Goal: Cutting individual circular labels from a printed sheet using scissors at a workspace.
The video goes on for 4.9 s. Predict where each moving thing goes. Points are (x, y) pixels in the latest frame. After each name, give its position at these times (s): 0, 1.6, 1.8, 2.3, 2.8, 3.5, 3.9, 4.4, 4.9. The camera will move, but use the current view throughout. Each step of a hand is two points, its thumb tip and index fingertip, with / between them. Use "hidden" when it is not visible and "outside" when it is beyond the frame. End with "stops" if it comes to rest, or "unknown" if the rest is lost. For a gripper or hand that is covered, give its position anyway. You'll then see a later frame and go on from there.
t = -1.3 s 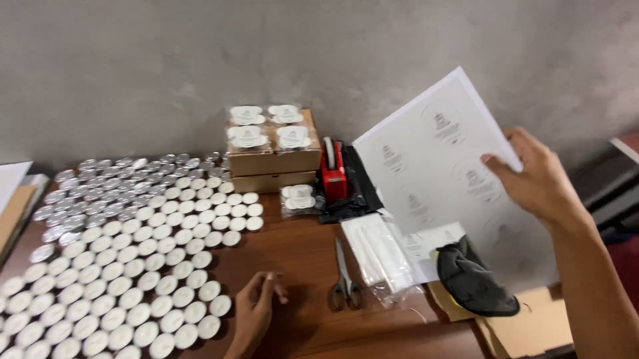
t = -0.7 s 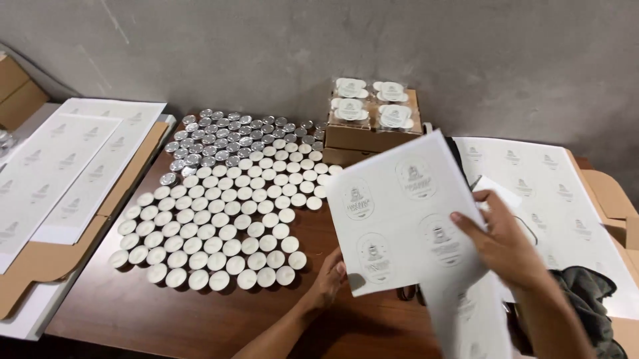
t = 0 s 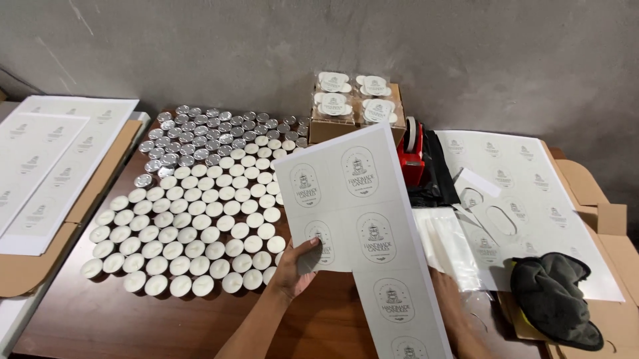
black-handled scissors: hidden hidden hidden (487, 281) (393, 322) (390, 314) (391, 315) (389, 304) (387, 294)
printed label sheet: (354, 224) (362, 224) (360, 223) (366, 230) (368, 231) (378, 231) stops
left hand: (318, 240)/(321, 225) (318, 241)/(313, 230) (318, 240)/(313, 229) (336, 245)/(341, 235) (341, 248)/(346, 237) (347, 255)/(346, 242) (346, 254)/(347, 243) (346, 256)/(343, 248) (349, 256)/(355, 247)
right hand: (423, 284)/(424, 271) (419, 317)/(416, 287) (435, 301)/(429, 287) (492, 297)/(474, 298) (401, 344)/(403, 346) (388, 340)/(401, 335) (394, 337)/(405, 331) (387, 323)/(398, 323) (384, 311)/(395, 314)

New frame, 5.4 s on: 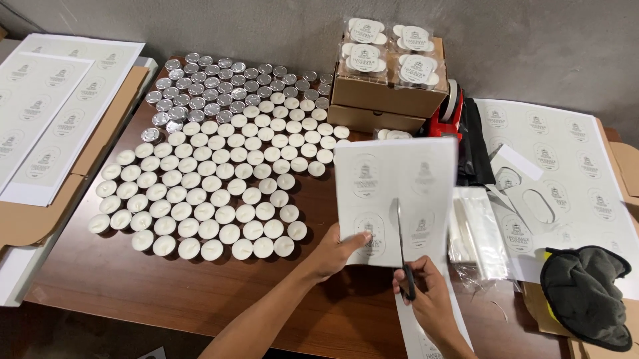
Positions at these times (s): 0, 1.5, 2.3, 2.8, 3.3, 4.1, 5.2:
black-handled scissors: (403, 257) (400, 211) (401, 192) (400, 191) (465, 204) (487, 226) (487, 226)
printed label sheet: (397, 209) (391, 205) (385, 206) (381, 206) (364, 201) (361, 198) (359, 193)
long printed label strip: hidden hidden hidden hidden (418, 261) (419, 262) outside
left hand: (371, 237)/(377, 228) (363, 236)/(371, 230) (359, 236)/(367, 229) (364, 234)/(370, 228) (364, 230)/(363, 219) (367, 226)/(357, 214) (365, 224)/(364, 208)
right hand: (397, 270)/(408, 275) (393, 220)/(400, 232) (392, 200)/(399, 214) (390, 199)/(398, 211) (458, 225)/(472, 219) (406, 316)/(475, 292) outside

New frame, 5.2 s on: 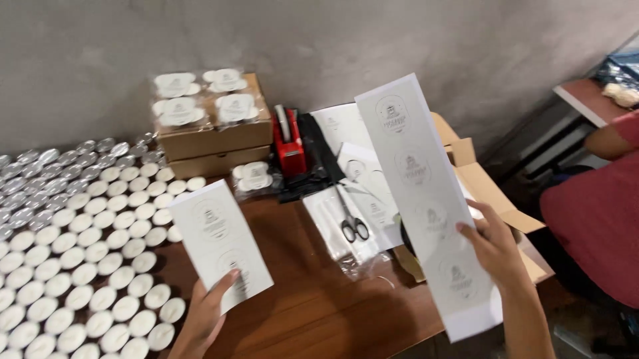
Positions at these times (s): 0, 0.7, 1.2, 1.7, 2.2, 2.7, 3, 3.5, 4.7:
black-handled scissors: (349, 217) (349, 217) (347, 217) (348, 218) (315, 224) (301, 222) (286, 277) (279, 283) (277, 283)
printed label sheet: (222, 242) (224, 245) (228, 251) (262, 251) (265, 253) (232, 232) (202, 230) (235, 237) (233, 238)
long printed label strip: (427, 204) (427, 200) (399, 184) stops
left hand: (236, 272)/(236, 254) (239, 272)/(237, 255) (244, 288)/(245, 264) (247, 296)/(251, 270) (248, 291)/(252, 276) (213, 263)/(213, 255) (182, 262)/(180, 253) (213, 266)/(217, 262) (210, 266)/(214, 261)
right hand: (458, 223)/(460, 205) (412, 218)/(414, 208) (352, 230)/(360, 222) (356, 245)/(351, 229) (291, 239)/(300, 230) (281, 243)/(298, 228) (279, 292)/(291, 282) (272, 299)/(288, 289) (268, 302)/(284, 290)

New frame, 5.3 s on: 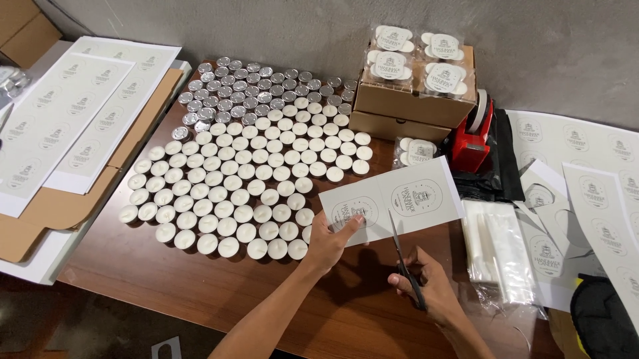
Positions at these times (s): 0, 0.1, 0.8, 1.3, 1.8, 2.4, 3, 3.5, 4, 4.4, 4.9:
black-handled scissors: (402, 263) (403, 262) (405, 259) (404, 254) (407, 252) (408, 250) (440, 241) (449, 238) (397, 260) (389, 266) (387, 266)
printed label sheet: (390, 202) (391, 201) (399, 213) (401, 217) (402, 222) (380, 228) (378, 224) (399, 251) (354, 212) (357, 219) (359, 220)
left hand: (363, 217)/(366, 212) (363, 217)/(366, 213) (370, 226)/(372, 215) (375, 231)/(376, 221) (379, 236)/(380, 227) (386, 236)/(382, 228) (379, 233)/(380, 229) (391, 257)/(393, 250) (369, 221)/(362, 210) (375, 227)/(345, 228) (378, 229)/(367, 222)
right hand: (388, 274)/(408, 274) (388, 274)/(410, 274) (389, 269)/(406, 271) (389, 267)/(406, 266) (390, 265)/(408, 261) (388, 261)/(404, 262) (406, 255)/(424, 242) (427, 249)/(441, 238) (381, 271)/(394, 261) (372, 281)/(376, 259) (370, 282)/(375, 265)

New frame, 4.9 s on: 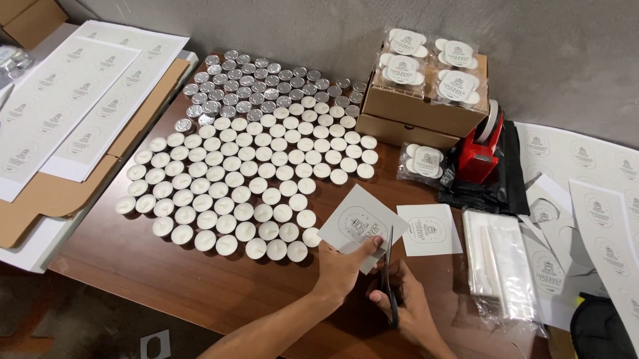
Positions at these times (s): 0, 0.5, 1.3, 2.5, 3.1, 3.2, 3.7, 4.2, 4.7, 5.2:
left hand: (382, 239)/(370, 230) (385, 241)/(375, 227) (388, 247)/(381, 232) (388, 247)/(380, 235) (389, 248)/(382, 234) (389, 248)/(383, 234) (388, 251)/(382, 232) (386, 253)/(381, 235) (380, 239)/(376, 229) (379, 242)/(376, 232)
right hand: (370, 292)/(375, 273) (371, 291)/(377, 278) (374, 289)/(374, 270) (376, 287)/(382, 276) (378, 287)/(381, 273) (379, 287)/(382, 274) (379, 290)/(390, 281) (380, 292)/(396, 286) (376, 287)/(392, 281) (378, 288)/(382, 273)

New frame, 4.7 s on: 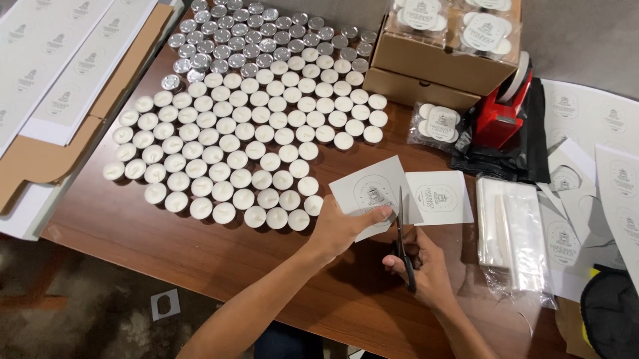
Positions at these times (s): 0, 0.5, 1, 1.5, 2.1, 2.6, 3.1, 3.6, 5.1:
printed label sheet: (373, 196) (374, 200) (374, 202) (374, 203) (376, 204) (378, 207) (380, 213) (382, 215) (374, 206)
left hand: (391, 210)/(387, 199) (389, 214)/(386, 202) (388, 217)/(383, 199) (388, 218)/(384, 201) (389, 220)/(384, 203) (392, 224)/(388, 210) (395, 228)/(390, 212) (402, 232)/(392, 218) (385, 201)/(383, 207)
right hand: (384, 258)/(400, 252) (386, 260)/(390, 243) (385, 264)/(399, 254) (385, 264)/(399, 254) (385, 262)/(399, 253) (386, 260)/(395, 249) (388, 258)/(392, 242) (386, 256)/(397, 245) (388, 262)/(402, 250)

